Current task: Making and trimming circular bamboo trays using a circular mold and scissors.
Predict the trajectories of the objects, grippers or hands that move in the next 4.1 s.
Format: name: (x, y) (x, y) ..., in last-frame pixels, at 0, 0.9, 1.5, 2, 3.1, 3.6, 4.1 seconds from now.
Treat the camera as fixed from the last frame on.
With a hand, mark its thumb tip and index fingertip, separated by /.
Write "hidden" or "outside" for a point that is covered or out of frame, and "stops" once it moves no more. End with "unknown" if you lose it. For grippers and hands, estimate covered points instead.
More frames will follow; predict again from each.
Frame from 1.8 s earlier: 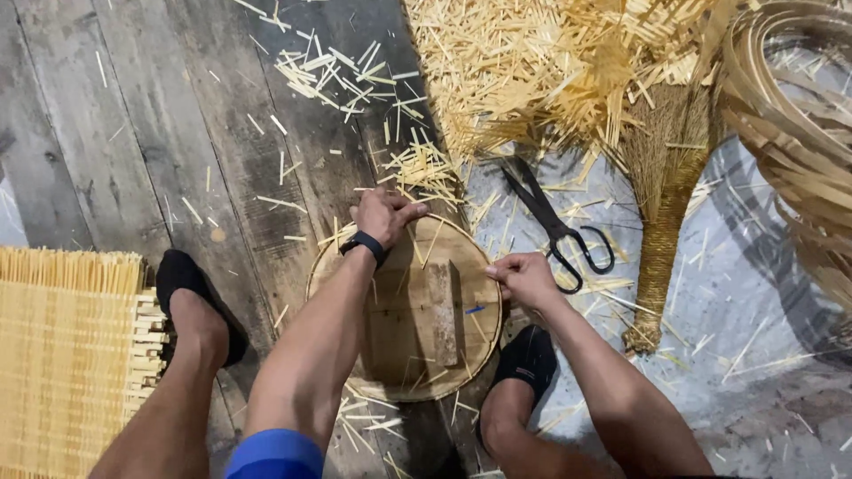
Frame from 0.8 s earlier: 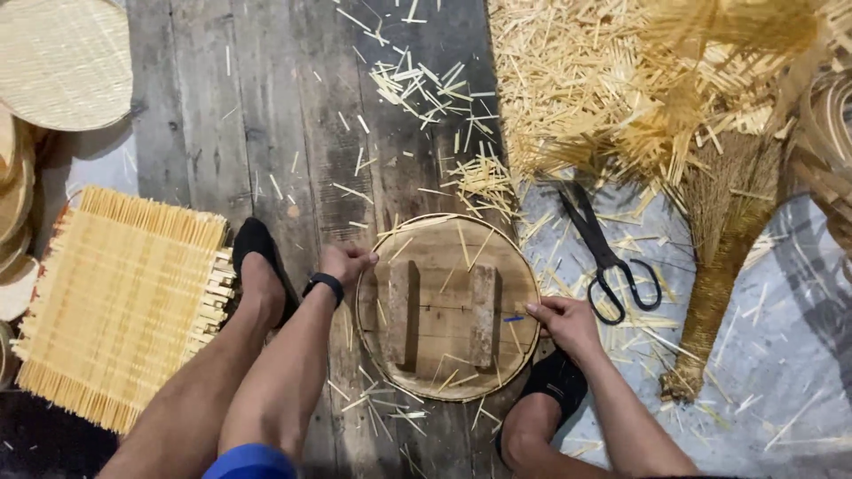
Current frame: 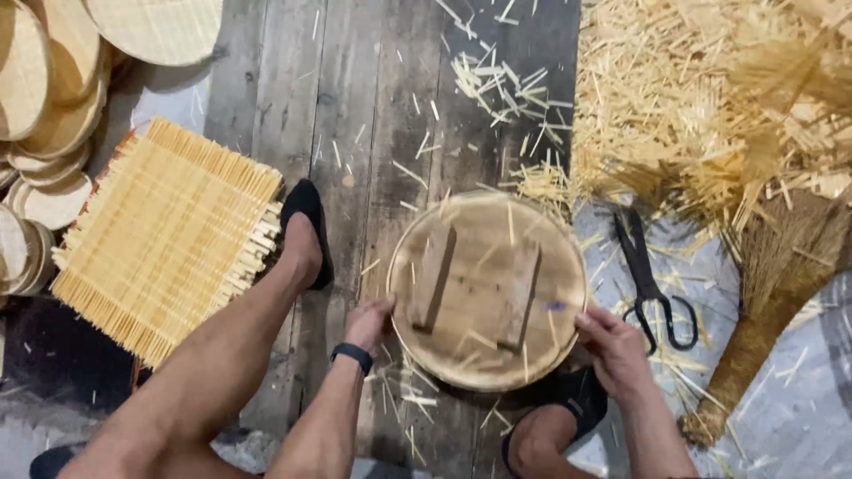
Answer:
round wooden mold: (486, 290) (493, 267) (539, 238) (551, 244) (580, 370) hidden hidden
round woven bamboo tray: (486, 290) (496, 266) (541, 218) (563, 210) (434, 215) (444, 203) outside
left hand: (393, 296)/(396, 298) (455, 342)/(455, 334) (472, 295)/(457, 233) (516, 240)/(503, 208) (382, 283)/(398, 271) (435, 284)/(442, 284) (428, 158)/(426, 138)
right hand: (581, 320)/(574, 310) (564, 322)/(556, 318) (555, 248)/(545, 232) (542, 259)/(538, 239) (646, 378)/(623, 346) unknown

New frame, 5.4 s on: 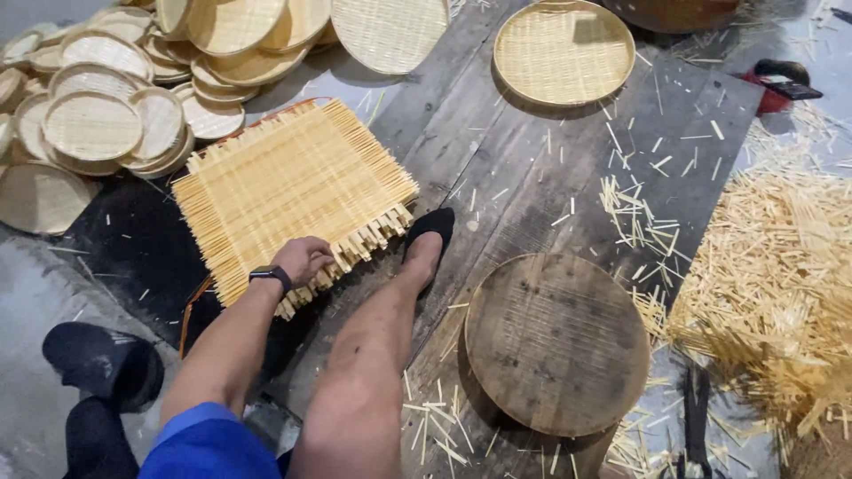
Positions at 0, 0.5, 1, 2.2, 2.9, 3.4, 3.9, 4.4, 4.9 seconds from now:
square woven bamboo mat: (293, 197) (281, 208) (293, 118) (556, 355) (561, 348) (553, 327) (552, 321) (547, 334) (603, 386)
thin bamboo hoop: hidden hidden hidden hidden hidden hidden outside outside (756, 385)
left hand: (329, 259)/(327, 252) (347, 260)/(358, 253) (320, 121)/(309, 129) (491, 349)/(468, 297) (497, 407)/(544, 385) (506, 406)/(557, 380) (494, 369)/(549, 365) (485, 421)/(540, 367) (562, 265)/(589, 276)

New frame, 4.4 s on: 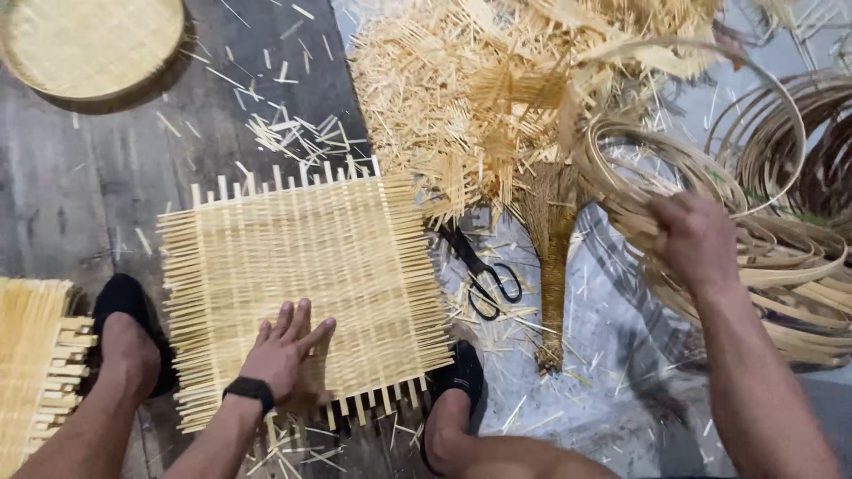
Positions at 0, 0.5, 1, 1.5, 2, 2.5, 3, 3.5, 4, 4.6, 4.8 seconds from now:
square woven bamboo mat: (304, 290) (303, 323) stops
thin bamboo hoop: (692, 130) (392, 222) (380, 305) (382, 305) (425, 417) (396, 305) (398, 368) (382, 338) (374, 293) (370, 316) (382, 310)
left hand: (318, 404)/(328, 317) (190, 252)/(225, 239) (219, 260)/(255, 274) (230, 263)/(237, 296) (340, 283)/(348, 323) (223, 275)/(241, 309) (255, 276)/(263, 318) (217, 277)/(251, 305) (199, 283)/(228, 309) (185, 288)/(219, 295) (219, 260)/(227, 297)
right hand: (663, 220)/(652, 211) (559, 169)/(538, 182) (485, 191)/(480, 230) (487, 201)/(472, 227) (394, 292)/(409, 262) (508, 211)/(489, 218) (481, 215)/(484, 251) (493, 221)/(490, 257) (525, 215)/(503, 249) (520, 234)/(483, 244) (525, 230)/(488, 251)

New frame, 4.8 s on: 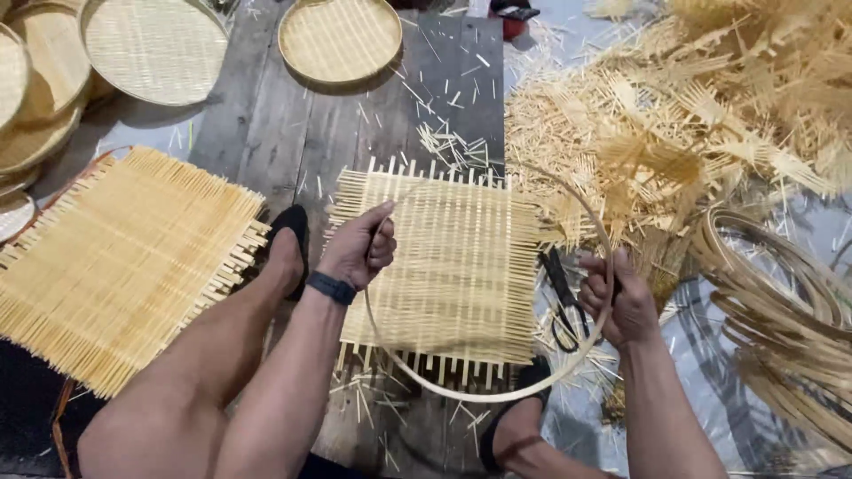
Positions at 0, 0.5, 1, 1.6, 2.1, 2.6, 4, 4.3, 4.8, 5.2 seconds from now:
thin bamboo hoop: (489, 279) (492, 233) (462, 252) (471, 285) (461, 292) (459, 262) (440, 270) (430, 269) stops
left hand: (386, 203)/(384, 230) (344, 194)/(355, 204) (347, 213)/(356, 222) (362, 226)/(371, 242) (360, 209)/(373, 232) (337, 220)/(341, 241) (336, 246)/(345, 263) (336, 239)/(335, 252) (351, 270)/(346, 266) (352, 274)/(346, 269)
right hand: (623, 250)/(584, 262) (624, 255)/(601, 266) (592, 240)/(586, 223) (587, 254)/(576, 238) (584, 259)/(562, 250) (587, 249)/(573, 236) (543, 261)/(533, 261) (520, 275)/(519, 263) (504, 275)/(509, 264) (509, 280)/(513, 276)

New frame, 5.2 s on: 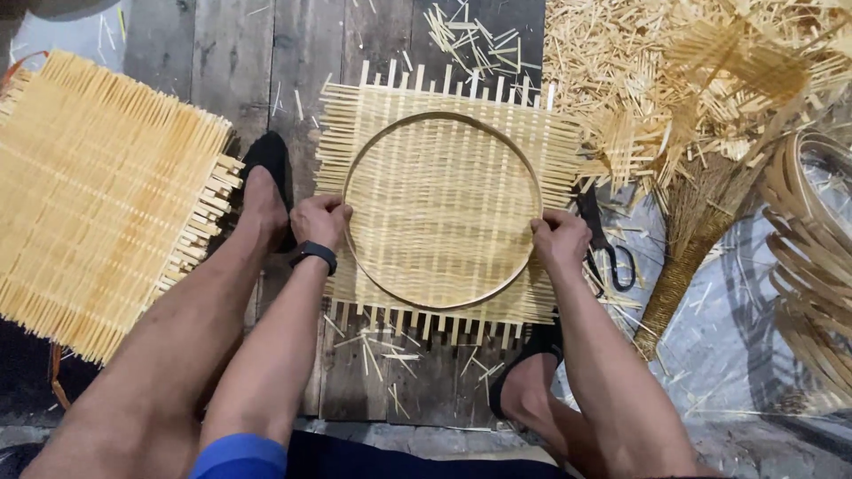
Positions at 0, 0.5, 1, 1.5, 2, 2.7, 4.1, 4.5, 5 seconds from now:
square woven bamboo mat: (445, 205) (445, 205) (445, 205) (445, 205) (446, 177) (452, 202) (433, 231) (436, 213) (426, 220)
thin bamboo hoop: (443, 210) (440, 212) (444, 211) (441, 211) (444, 194) (441, 223) (434, 238) (438, 219) (428, 223)
left hand: (348, 208)/(340, 200) (347, 212)/(342, 206) (349, 209)/(342, 201) (347, 211)/(340, 206) (448, 103)/(443, 91) (444, 123)/(441, 119) (438, 128)/(427, 137) (366, 121)/(365, 129) (351, 134)/(352, 146)
right hand: (537, 221)/(543, 215) (536, 224)/(542, 220) (539, 224)/(546, 220) (535, 223)/(539, 221) (410, 291)/(418, 233) (403, 305)/(401, 266) (485, 128)/(488, 147) (384, 105)/(413, 117) (464, 121)/(471, 112)

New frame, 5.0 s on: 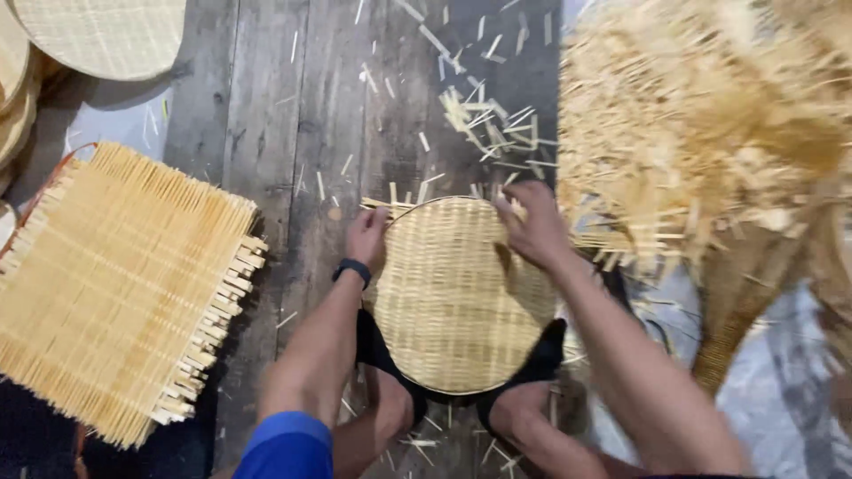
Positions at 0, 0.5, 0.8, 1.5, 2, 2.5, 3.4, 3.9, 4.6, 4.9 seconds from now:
black metal scissors: (634, 312) (634, 312) (634, 312) (634, 312) (634, 312) (634, 312) (634, 312) (617, 299) (632, 300) (546, 275)
round wooden mold: hidden hidden hidden (479, 294) (467, 314) (461, 315) (465, 301) (466, 294) (467, 305) (467, 302)
square woven bamboo mat: (459, 293) (457, 274) (455, 282) (477, 299) (465, 320) (459, 320) (463, 306) (464, 300) (466, 313) (466, 310)
thin bamboo hoop: (461, 295) (457, 274) (455, 284) (477, 296) (466, 313) (460, 315) (464, 301) (465, 293) (466, 305) (466, 302)
straw hand broom: (729, 306) (729, 306) (729, 306) (729, 306) (715, 325) (724, 342) (711, 207) (731, 282) stops
left hand: (383, 209)/(384, 218) (339, 253)/(334, 255) (362, 243)/(366, 246) (354, 248)/(352, 235) (474, 312)/(448, 276) (477, 327)/(459, 288) (479, 324)/(462, 283) (478, 322)/(460, 280) (485, 329)/(470, 282) (479, 326)/(470, 283)
right hand: (498, 206)/(505, 194) (656, 384)/(656, 375) (548, 316)/(559, 307) (600, 289)/(582, 271) (662, 386)/(702, 389) (685, 438)/(684, 438) (721, 295)/(700, 294) (619, 335)/(650, 318) (609, 333)/(618, 345) (543, 294)/(558, 322)

